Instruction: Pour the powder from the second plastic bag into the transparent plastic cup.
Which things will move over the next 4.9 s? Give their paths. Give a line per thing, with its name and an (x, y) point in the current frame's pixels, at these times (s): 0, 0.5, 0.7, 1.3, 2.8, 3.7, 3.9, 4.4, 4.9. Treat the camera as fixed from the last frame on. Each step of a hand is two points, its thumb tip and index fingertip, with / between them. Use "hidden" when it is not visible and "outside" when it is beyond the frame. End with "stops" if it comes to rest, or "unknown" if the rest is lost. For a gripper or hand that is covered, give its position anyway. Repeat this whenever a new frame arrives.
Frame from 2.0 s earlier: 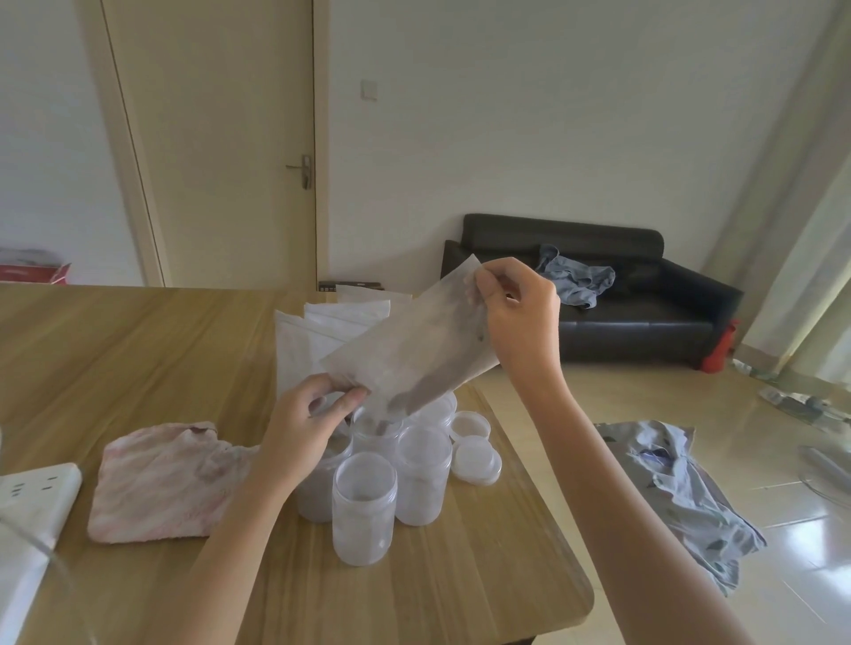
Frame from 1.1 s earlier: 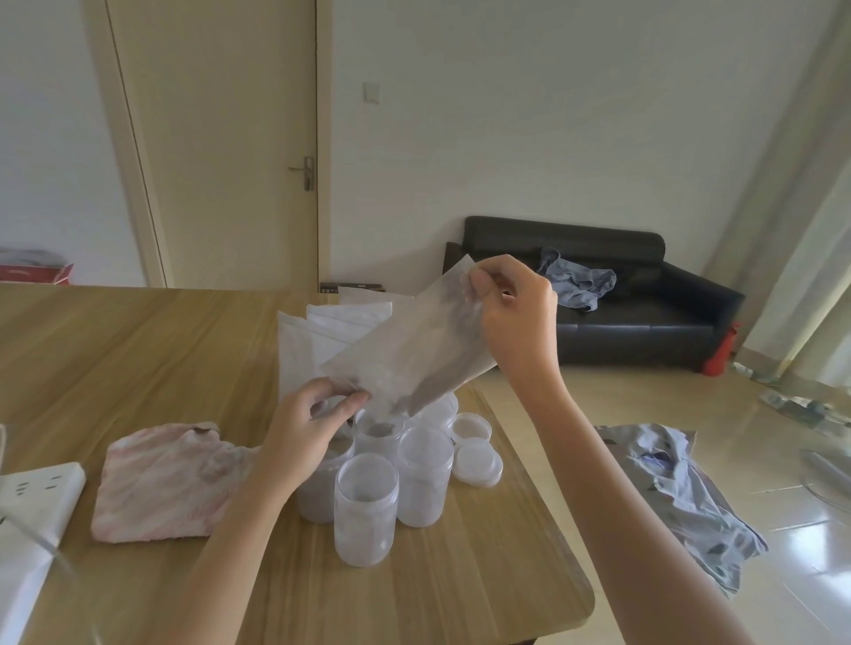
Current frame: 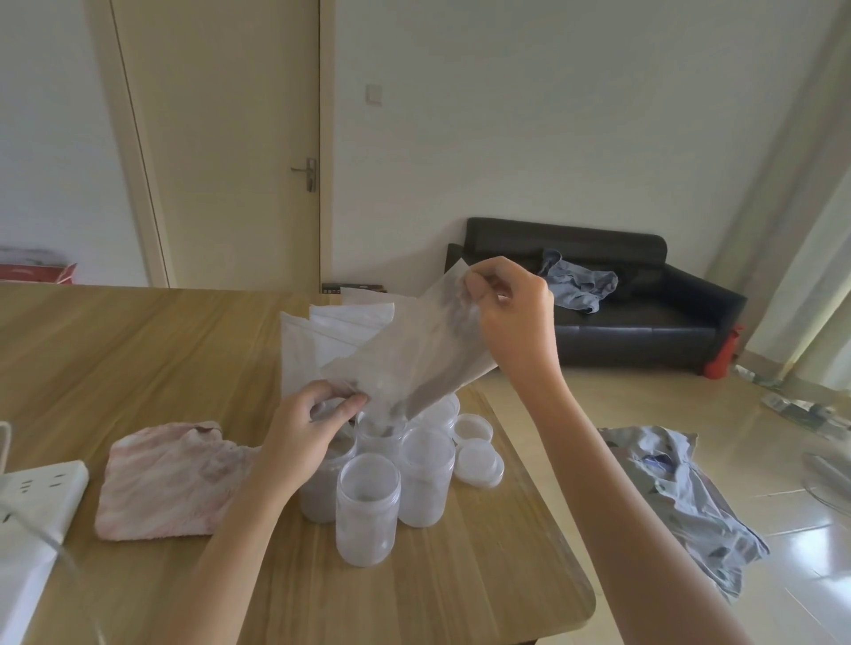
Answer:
translucent plastic zip bag: (416, 347) (416, 347) (416, 348) (415, 349) (403, 351) stops
right hand: (477, 280)/(462, 284) (476, 277)/(463, 280) (474, 279)/(461, 282) (474, 278)/(460, 282) (460, 277)/(446, 280) (457, 279)/(441, 279) stops

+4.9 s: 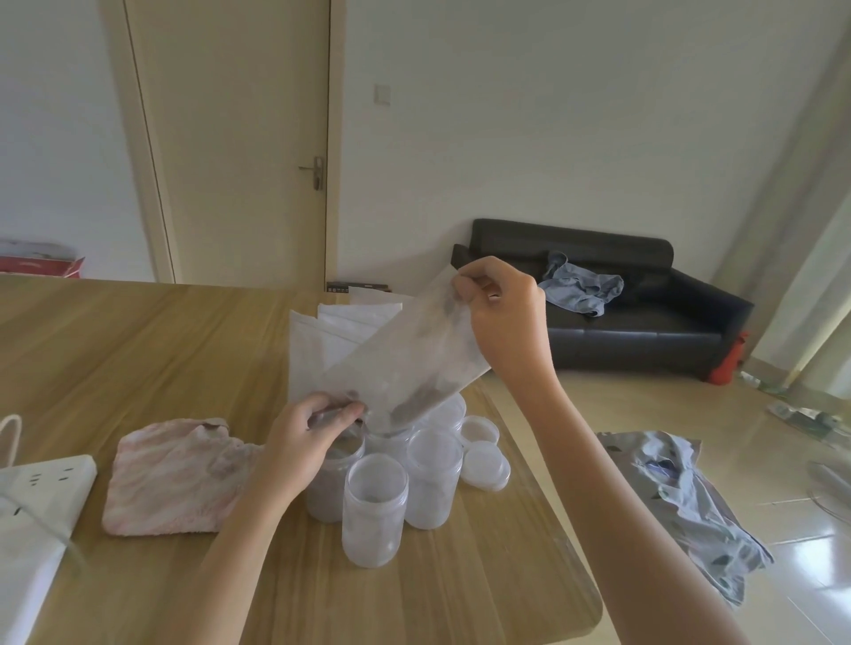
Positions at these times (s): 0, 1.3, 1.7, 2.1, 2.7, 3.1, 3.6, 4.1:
right hand: (464, 283)/(452, 283) (458, 285)/(447, 286) (456, 287)/(444, 289) (450, 286)/(439, 286) (441, 281)/(434, 282) (452, 283)/(444, 285) (510, 335)/(497, 336) (495, 337)/(486, 331)

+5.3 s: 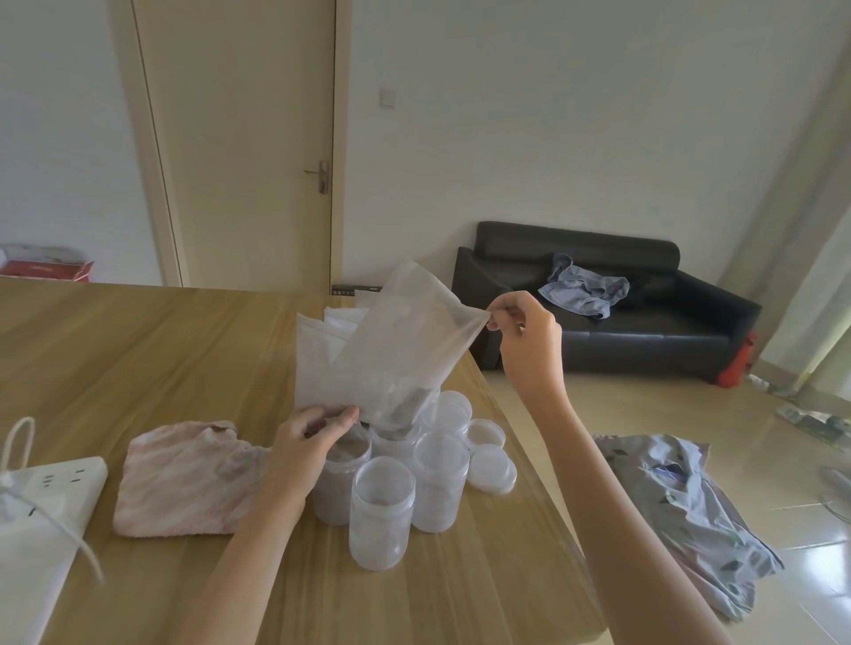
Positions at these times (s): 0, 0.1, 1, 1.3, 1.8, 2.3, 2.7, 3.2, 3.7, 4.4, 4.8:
translucent plastic zip bag: (403, 350) (403, 348) (397, 349) (395, 346) (393, 344) (393, 345) (393, 345) (396, 343) (401, 343) (397, 334) (405, 322)
left hand: (357, 409)/(359, 408) (358, 408)/(362, 407) (358, 412)/(364, 411) (357, 412)/(363, 411) (354, 410)/(361, 409) (364, 409)/(361, 408) (356, 413)/(362, 412) (357, 413)/(363, 412) (358, 409)/(365, 408) (358, 401)/(362, 390) (356, 388)/(359, 377)
right hand: (508, 314)/(492, 310) (509, 313)/(493, 309) (502, 305)/(486, 303) (499, 301)/(482, 298) (500, 302)/(482, 298) (499, 300)/(481, 298) (501, 302)/(482, 298) (506, 303)/(488, 298) (512, 303)/(495, 298) (471, 332)/(458, 320) (415, 395)/(410, 389)

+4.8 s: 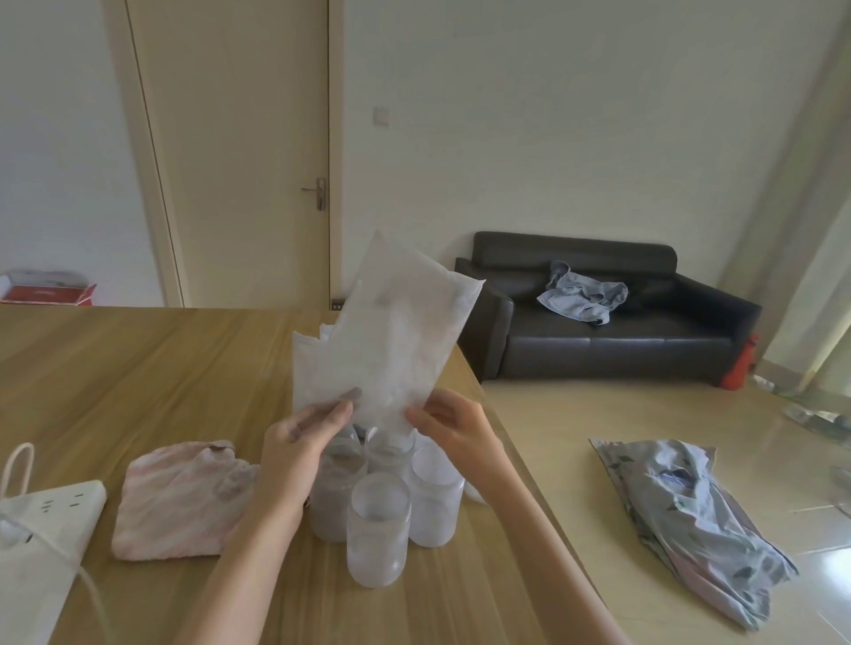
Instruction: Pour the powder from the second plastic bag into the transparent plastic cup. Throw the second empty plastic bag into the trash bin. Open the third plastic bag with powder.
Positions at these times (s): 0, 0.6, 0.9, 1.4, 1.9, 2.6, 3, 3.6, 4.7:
translucent plastic zip bag: (395, 338) (462, 373) (556, 438) outside outside outside outside outside hidden
translucent plastic zip bag with powder: (310, 376) (310, 376) (310, 376) (310, 376) (310, 376) (310, 376) (310, 376) (310, 376) (334, 389)
left hand: (349, 404)/(352, 393) (379, 405)/(363, 398) (479, 473)/(462, 454) outside outside outside outside (647, 595)/(648, 572) (360, 346)/(350, 381)
right hand: (408, 409)/(403, 403) (490, 435)/(486, 436) (579, 510)/(579, 512) outside outside outside outside (677, 634)/(661, 620) (380, 337)/(381, 344)

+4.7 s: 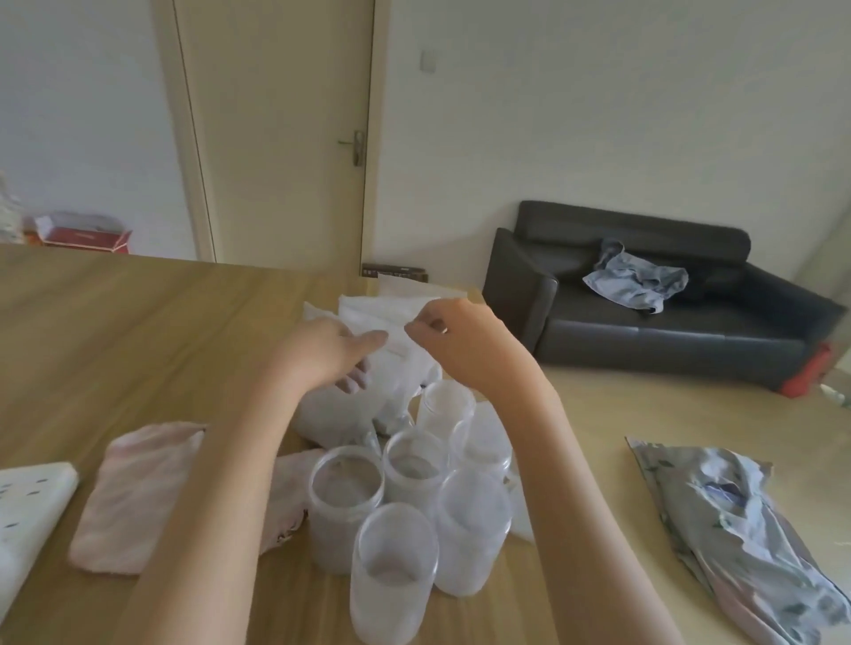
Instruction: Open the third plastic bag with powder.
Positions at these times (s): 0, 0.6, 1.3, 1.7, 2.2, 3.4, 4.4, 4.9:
left hand: (386, 329)/(370, 372) (382, 324)/(377, 363) (379, 350)/(380, 370) (380, 352)/(385, 371) (379, 354)/(385, 373) (382, 358)/(384, 371) (377, 353)/(379, 365) (375, 357)/(378, 368)
right hand: (413, 321)/(413, 328) (398, 342)/(397, 352) (391, 353)/(396, 361) (391, 357)/(393, 365) (389, 365)/(391, 375) (389, 357)/(388, 373) (385, 362)/(383, 378) (381, 368)/(384, 385)

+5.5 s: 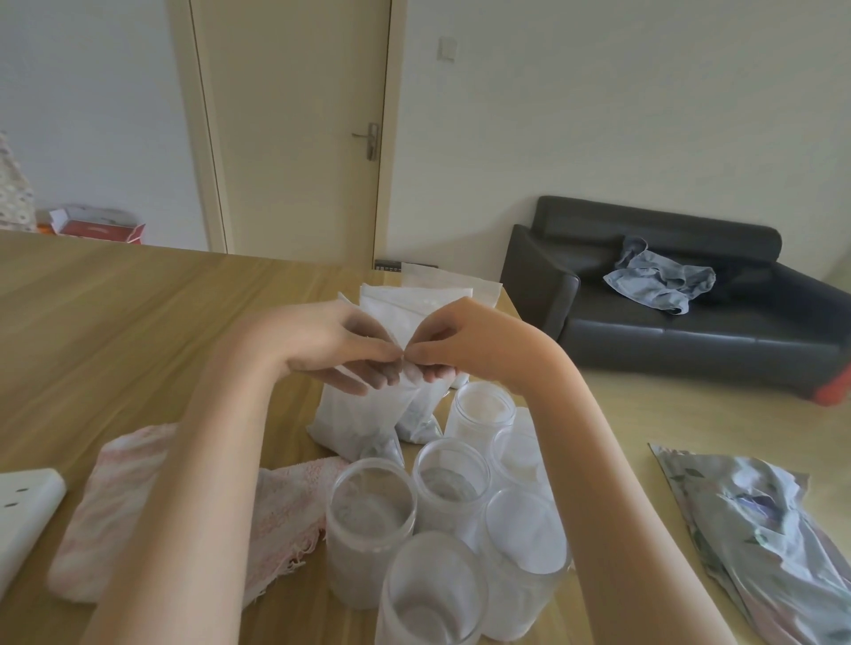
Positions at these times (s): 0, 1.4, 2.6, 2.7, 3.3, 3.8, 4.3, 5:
translucent plastic zip bag with powder: (363, 391) (365, 389) (368, 388) (368, 389) (372, 390) (374, 387) (383, 386) (393, 383)
right hand: (411, 354)/(412, 372) (409, 364)/(413, 380) (412, 359)/(413, 372) (414, 359)/(415, 373) (425, 351)/(429, 367) (424, 343)/(414, 354) (445, 336)/(439, 346) (441, 325)/(428, 334)

